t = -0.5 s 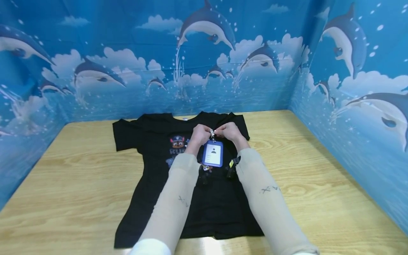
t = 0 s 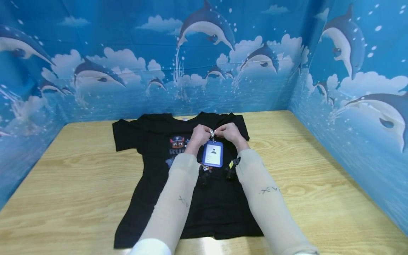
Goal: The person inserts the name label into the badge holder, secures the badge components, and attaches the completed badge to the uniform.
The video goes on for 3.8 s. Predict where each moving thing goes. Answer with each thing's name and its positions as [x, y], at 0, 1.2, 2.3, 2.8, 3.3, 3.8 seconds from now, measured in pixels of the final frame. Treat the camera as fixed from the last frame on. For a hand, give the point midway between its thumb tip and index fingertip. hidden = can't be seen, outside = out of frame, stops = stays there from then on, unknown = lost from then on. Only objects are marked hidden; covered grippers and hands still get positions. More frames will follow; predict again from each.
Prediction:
left hand: [210, 134] [210, 134] [209, 132] [198, 132] [171, 133] unknown

